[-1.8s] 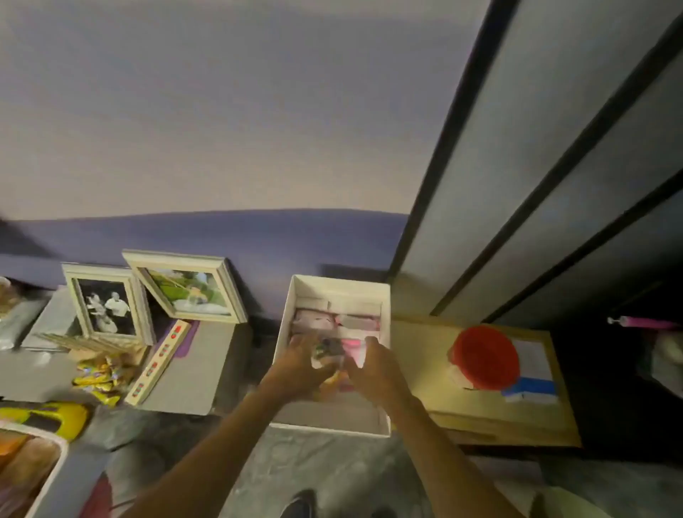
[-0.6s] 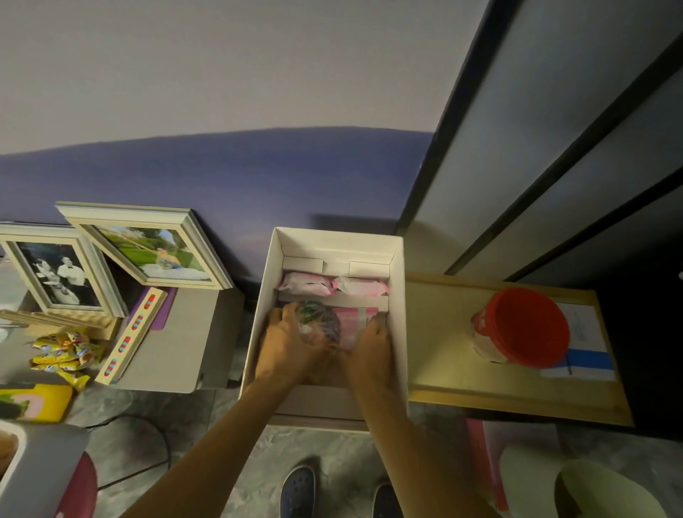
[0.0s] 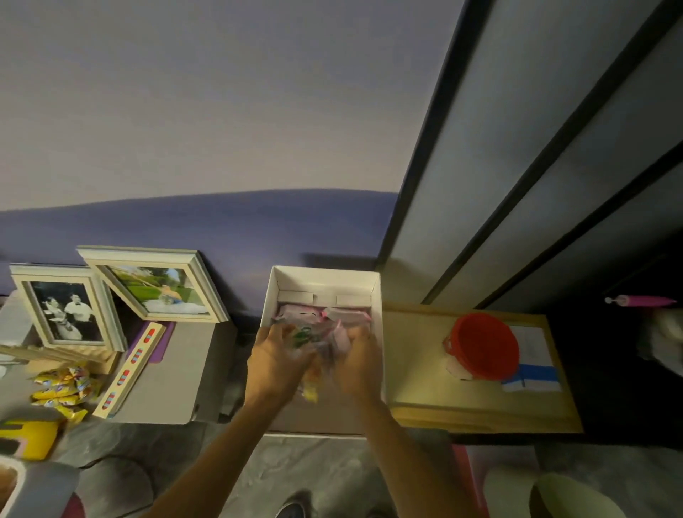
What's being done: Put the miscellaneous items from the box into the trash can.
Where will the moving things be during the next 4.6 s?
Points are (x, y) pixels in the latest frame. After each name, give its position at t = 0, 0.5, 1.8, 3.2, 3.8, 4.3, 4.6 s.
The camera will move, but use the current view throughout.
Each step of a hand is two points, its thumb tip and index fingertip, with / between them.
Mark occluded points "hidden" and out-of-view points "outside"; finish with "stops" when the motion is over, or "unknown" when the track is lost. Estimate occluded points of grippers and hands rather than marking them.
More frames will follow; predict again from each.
crumpled clear plastic snack bag: (309, 350) (365, 313) outside outside stops
pink packet: (340, 340) (474, 312) outside outside stops
left hand: (320, 345)/(295, 326) (386, 289)/(354, 234) outside/(636, 513) outside unknown
right hand: (338, 345)/(343, 336) (489, 305)/(500, 292) outside outside unknown

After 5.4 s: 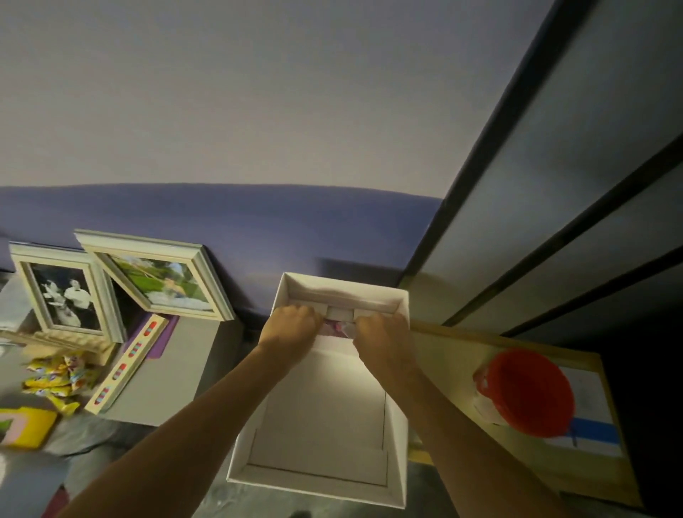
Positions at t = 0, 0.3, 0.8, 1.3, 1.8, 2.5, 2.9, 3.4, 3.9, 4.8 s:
pink packet: (318, 327) (321, 309) (417, 245) hidden outside outside outside stops
pink packet: (348, 329) (365, 309) (578, 281) hidden outside outside outside stops
left hand: (320, 327)/(316, 318) (325, 298)/(309, 306) (403, 252)/(382, 235) outside outside outside outside unknown
right hand: (359, 347)/(364, 342) (366, 313)/(378, 321) (552, 304)/(565, 323) unknown

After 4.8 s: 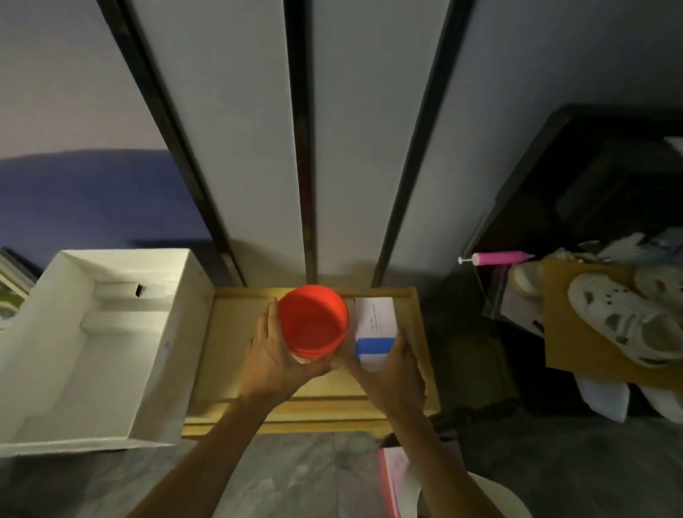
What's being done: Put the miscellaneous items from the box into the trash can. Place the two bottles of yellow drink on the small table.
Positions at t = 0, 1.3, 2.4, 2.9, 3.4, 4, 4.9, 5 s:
jar with red lid: (312, 324) outside outside outside outside hidden hidden hidden
small white box with blue stripe: (376, 331) outside outside outside outside hidden hidden hidden
left hand: (343, 365)/(279, 294) outside outside/(464, 475) outside/(671, 495) unknown
right hand: (344, 348)/(397, 324) outside outside outside unknown

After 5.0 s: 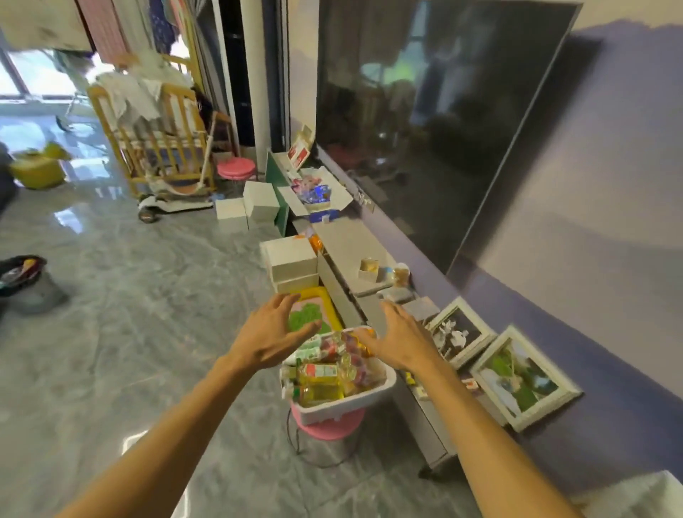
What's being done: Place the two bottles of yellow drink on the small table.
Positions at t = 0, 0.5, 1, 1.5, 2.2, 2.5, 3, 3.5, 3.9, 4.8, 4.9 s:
yellow drink bottle with white cap: (317, 394) (317, 394) (316, 392) (317, 394) (310, 380) (315, 345) (418, 289) outside outside outside outside
yellow drink bottle with white cap: (315, 373) (315, 373) (311, 376) (312, 377) (313, 364) (337, 333) (475, 299) outside outside outside outside
left hand: (323, 318)/(301, 292) (307, 365)/(286, 359) (299, 398)/(288, 389) (296, 405)/(290, 397) (296, 384)/(292, 374) (301, 341)/(298, 331) (425, 261)/(420, 252) outside outside outside outside
right hand: (354, 325)/(383, 294) (321, 357)/(331, 338) (324, 381)/(324, 367) (326, 383)/(322, 370) (326, 374)/(317, 360) (343, 357)/(344, 342) (453, 335)/(467, 325) outside outside outside outside

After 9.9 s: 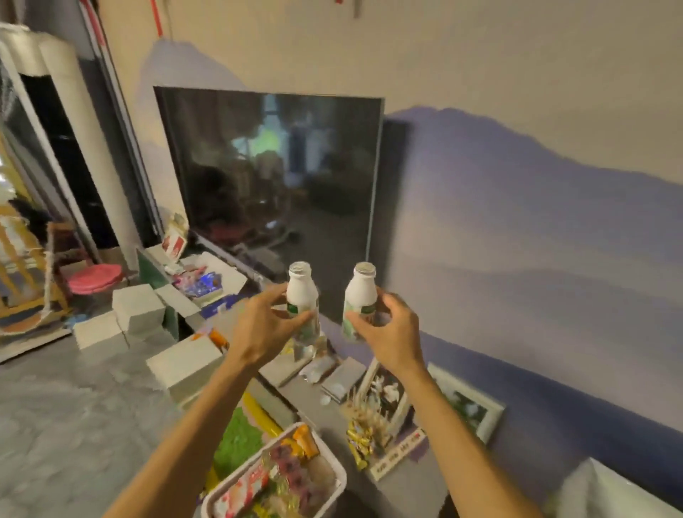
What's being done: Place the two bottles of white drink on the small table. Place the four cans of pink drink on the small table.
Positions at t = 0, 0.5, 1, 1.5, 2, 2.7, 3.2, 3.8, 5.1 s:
white drink bottle with green label: (302, 301) (662, 434) outside outside outside outside outside hidden hidden
white drink bottle with green label: (360, 301) outside outside outside outside outside outside hidden hidden
left hand: (313, 314)/(301, 292) outside/(654, 407) outside outside outside outside outside outside (280, 437)/(253, 425)
right hand: (348, 317)/(367, 291) outside outside outside outside outside outside outside/(652, 435) (306, 464)/(316, 415)

